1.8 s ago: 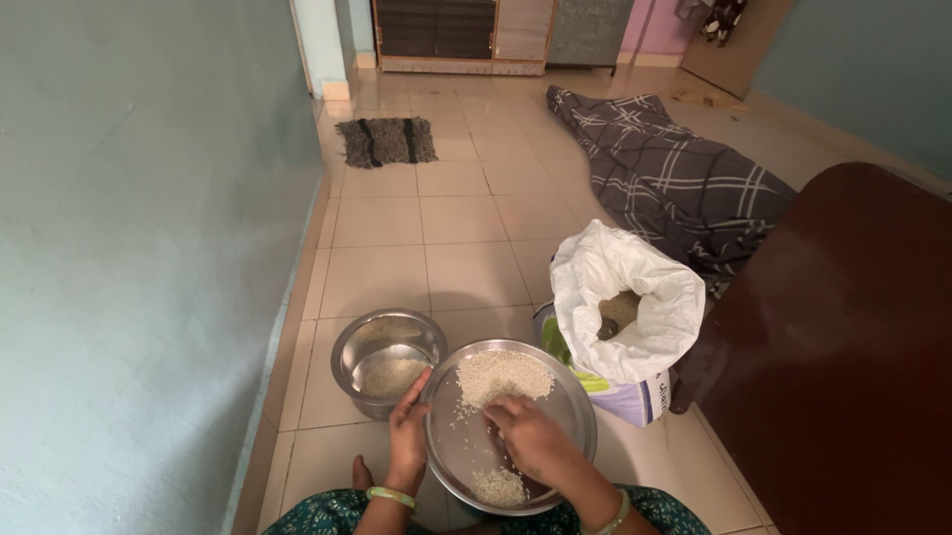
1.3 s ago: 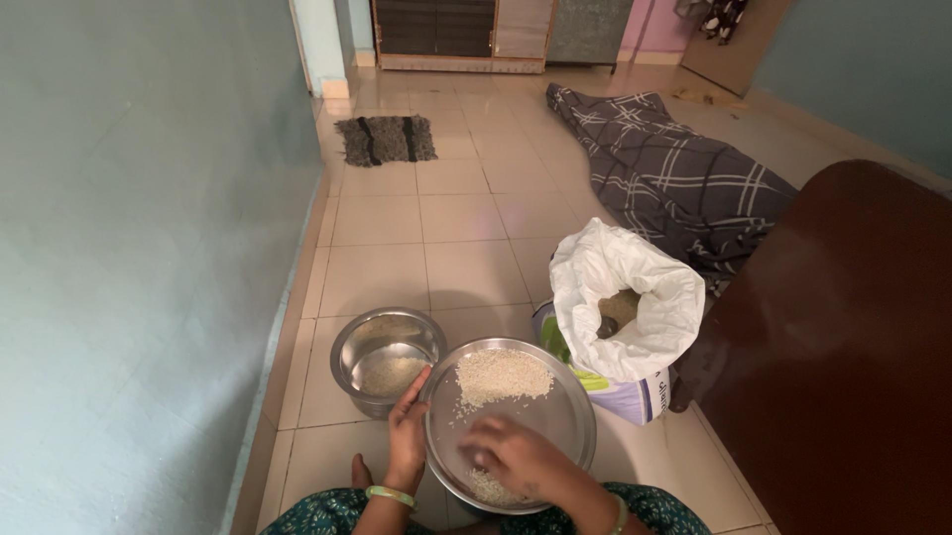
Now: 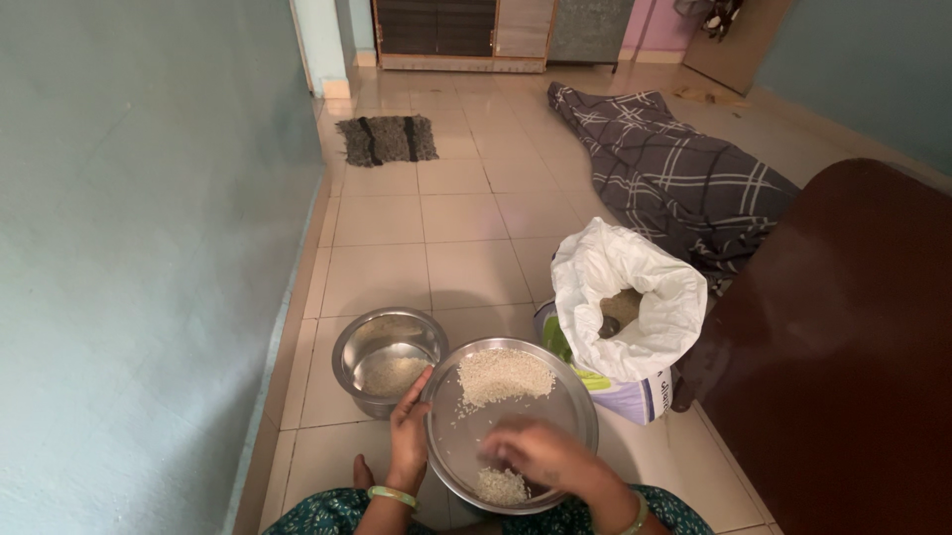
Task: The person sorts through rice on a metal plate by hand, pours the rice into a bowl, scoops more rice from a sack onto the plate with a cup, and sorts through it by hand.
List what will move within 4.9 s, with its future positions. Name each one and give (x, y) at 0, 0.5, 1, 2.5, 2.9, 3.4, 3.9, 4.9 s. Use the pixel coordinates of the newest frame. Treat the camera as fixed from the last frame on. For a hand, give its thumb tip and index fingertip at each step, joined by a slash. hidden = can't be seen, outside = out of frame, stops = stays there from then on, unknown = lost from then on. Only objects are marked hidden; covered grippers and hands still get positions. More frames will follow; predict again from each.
right hand: (499, 453)/(486, 451) (530, 429)/(516, 431) (532, 430)/(515, 405) (517, 436)/(504, 425) (502, 451)/(474, 435) (486, 482)/(459, 480) (491, 427)/(472, 409) (482, 486)/(452, 481)

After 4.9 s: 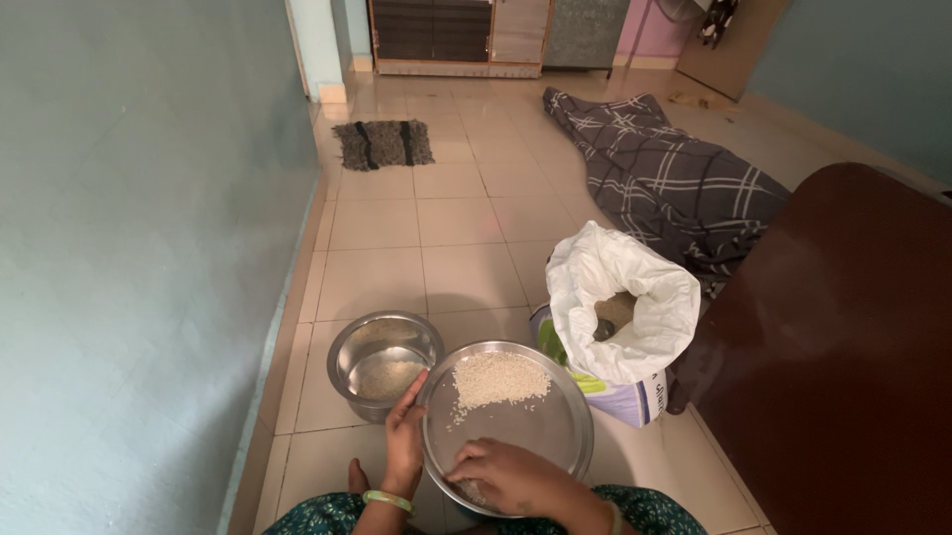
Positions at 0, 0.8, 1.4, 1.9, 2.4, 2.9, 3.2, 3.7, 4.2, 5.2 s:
right hand: (478, 488)/(449, 484) (486, 477)/(470, 478) (488, 470)/(465, 466) (496, 443)/(465, 421) (509, 432)/(481, 414) (493, 479)/(462, 477) (511, 428)/(476, 406) (487, 463)/(466, 457) (481, 483)/(462, 482) (506, 424)/(491, 405)

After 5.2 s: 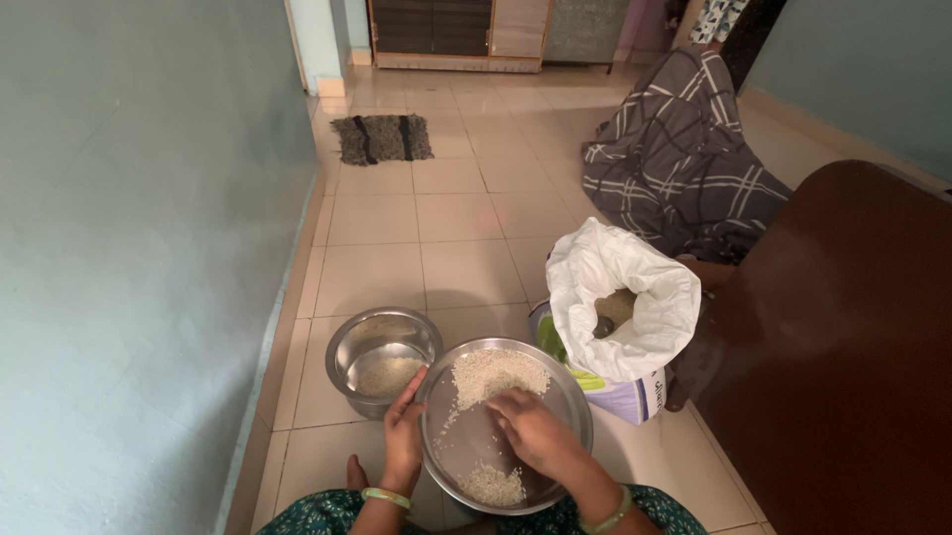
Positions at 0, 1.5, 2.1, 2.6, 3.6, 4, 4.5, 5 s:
right hand: (502, 421)/(488, 402) (504, 455)/(459, 423) (490, 431)/(475, 401) (483, 478)/(443, 477) (508, 433)/(470, 404) (495, 474)/(462, 480) (487, 446)/(447, 421) (491, 422)/(476, 405)

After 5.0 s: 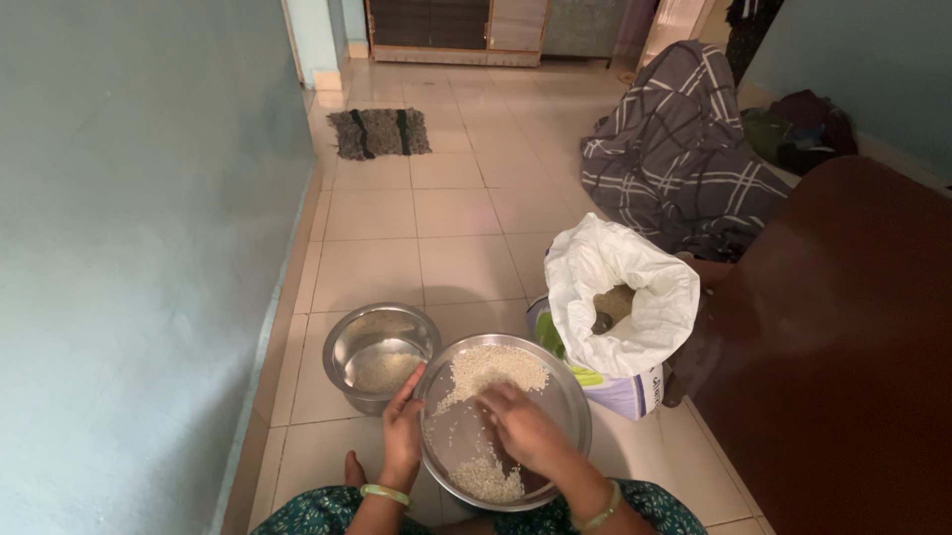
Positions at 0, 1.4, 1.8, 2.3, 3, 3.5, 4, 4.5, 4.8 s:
right hand: (490, 419)/(474, 402) (486, 484)/(452, 483) (537, 408)/(519, 388) (516, 423)/(494, 410) (502, 469)/(476, 458) (503, 451)/(468, 429) (513, 413)/(488, 389) (496, 481)/(465, 488) (519, 415)/(502, 399)

